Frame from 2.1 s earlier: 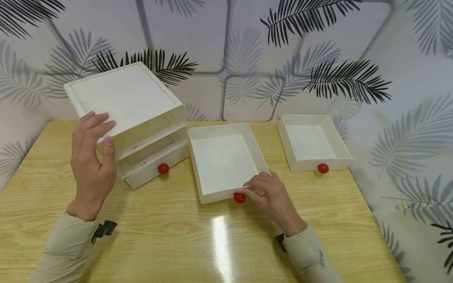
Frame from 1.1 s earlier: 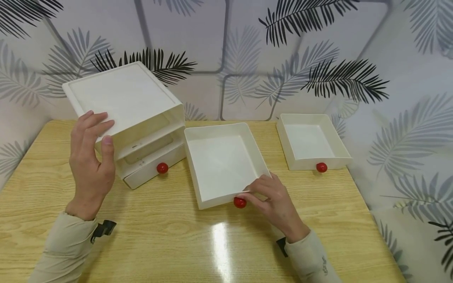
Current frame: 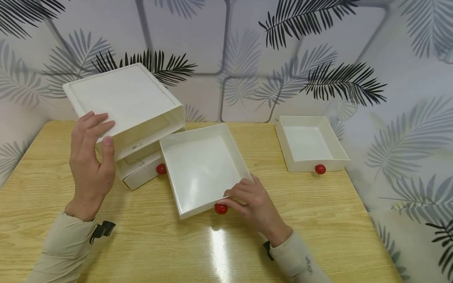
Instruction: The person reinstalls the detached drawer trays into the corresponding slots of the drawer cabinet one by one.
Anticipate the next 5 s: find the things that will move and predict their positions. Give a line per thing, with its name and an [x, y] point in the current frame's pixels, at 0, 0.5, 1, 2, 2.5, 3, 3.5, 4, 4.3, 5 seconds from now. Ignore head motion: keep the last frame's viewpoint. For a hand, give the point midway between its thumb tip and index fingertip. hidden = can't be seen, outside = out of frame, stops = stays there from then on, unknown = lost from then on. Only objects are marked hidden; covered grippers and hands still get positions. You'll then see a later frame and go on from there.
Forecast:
white drawer tray with red knob: [205, 169] [196, 172] [185, 176] [174, 184] [170, 184] [169, 181] [169, 181] [167, 180] stops
right hand: [223, 199] [217, 202] [209, 206] [201, 213] [199, 213] [199, 208] [199, 207] [198, 202] [197, 199] [201, 178]

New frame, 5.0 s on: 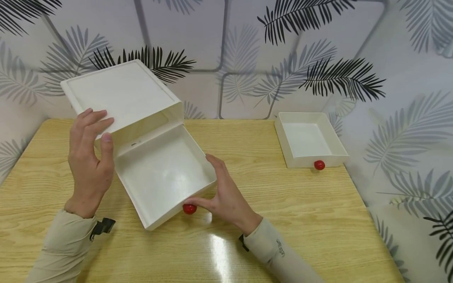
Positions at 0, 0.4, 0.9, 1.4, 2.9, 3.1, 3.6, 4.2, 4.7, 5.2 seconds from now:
white drawer tray with red knob: [165, 175] [165, 174] [166, 174] [163, 171] [159, 165] [159, 165] [158, 163] [157, 161] stops
right hand: [200, 175] [201, 175] [198, 191] [198, 190] [192, 159] [191, 158] [194, 154] [193, 151] [191, 150] [191, 148]

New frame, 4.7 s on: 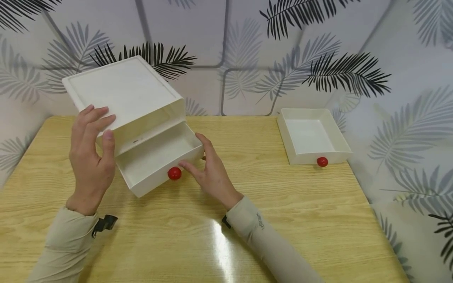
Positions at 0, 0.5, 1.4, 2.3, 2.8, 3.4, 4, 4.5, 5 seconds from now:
white drawer tray with red knob: [159, 157] [158, 156] [156, 155] [155, 153] [155, 153] [155, 153] [154, 152] [154, 150] [154, 148]
right hand: [193, 148] [192, 145] [189, 142] [185, 137] [186, 138] [185, 137] stops

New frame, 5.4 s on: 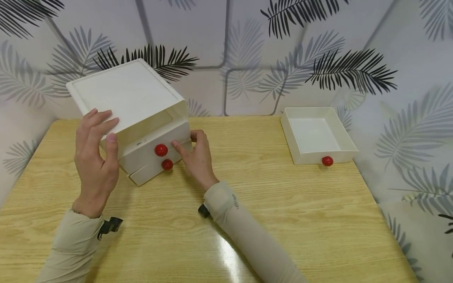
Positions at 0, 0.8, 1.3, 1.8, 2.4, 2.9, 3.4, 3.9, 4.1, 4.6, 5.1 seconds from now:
white drawer tray with red knob: [317, 136] [317, 136] [317, 136] [317, 136] [317, 136] [317, 136] [317, 136] [316, 136] [311, 137] [303, 137] [303, 137]
right hand: [185, 138] [190, 144] [209, 149] [230, 147] [251, 143] [271, 141] [291, 143] [290, 149] [280, 150] [279, 152] [297, 156]

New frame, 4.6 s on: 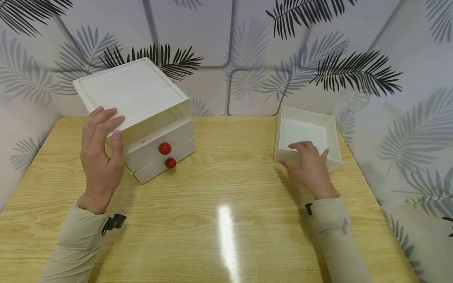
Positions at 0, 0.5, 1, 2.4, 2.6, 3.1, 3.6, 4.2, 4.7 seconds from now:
white drawer tray with red knob: [306, 138] [306, 138] [305, 138] [302, 141] [298, 140] [285, 140] [273, 142] [261, 142] [254, 142]
right hand: [282, 152] [300, 156] [304, 157] [297, 162] [295, 163] [287, 165] [277, 168] [267, 170] [261, 170]

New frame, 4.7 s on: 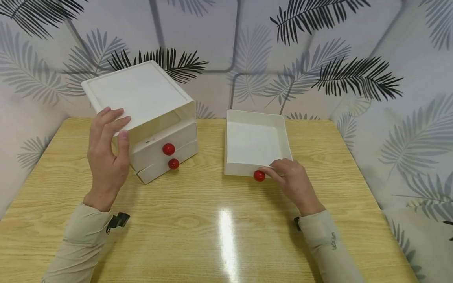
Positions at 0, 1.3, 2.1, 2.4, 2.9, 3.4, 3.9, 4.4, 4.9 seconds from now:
white drawer tray with red knob: [257, 144] [245, 147] [239, 149] [237, 150] [237, 147] [236, 150] [222, 154] [213, 156] [207, 157]
right hand: [264, 172] [257, 177] [254, 179] [252, 179] [255, 180] [256, 183] [246, 189] [240, 192] [233, 193]

